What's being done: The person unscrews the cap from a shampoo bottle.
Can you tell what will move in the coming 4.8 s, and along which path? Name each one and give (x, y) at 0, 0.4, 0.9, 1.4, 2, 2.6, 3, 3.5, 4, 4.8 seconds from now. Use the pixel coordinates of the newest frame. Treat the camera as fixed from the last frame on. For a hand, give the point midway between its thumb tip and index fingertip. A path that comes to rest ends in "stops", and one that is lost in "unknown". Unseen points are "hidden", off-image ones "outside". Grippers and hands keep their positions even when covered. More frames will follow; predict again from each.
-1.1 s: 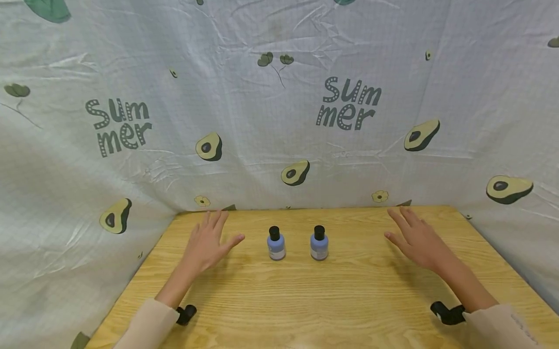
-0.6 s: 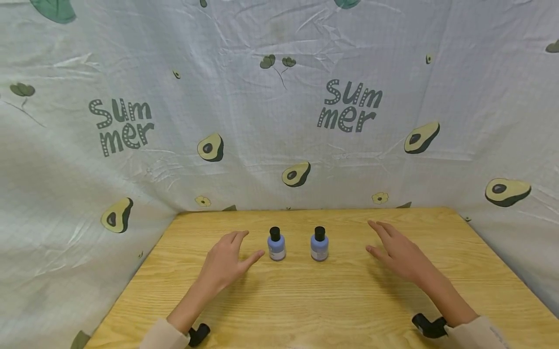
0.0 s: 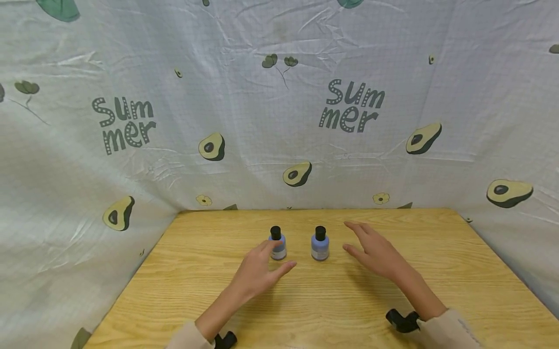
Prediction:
small blue shampoo bottle with black cap: (321, 244) (321, 244) (321, 244) (320, 245) (320, 250) (319, 256) (315, 261) stops
left hand: (286, 252) (304, 252) (311, 243) (318, 242) (320, 249) (320, 256) (318, 261) (316, 265) stops
right hand: (340, 234) (334, 231) (330, 230) (327, 229) (323, 230) (321, 239) (318, 244) (316, 252) stops

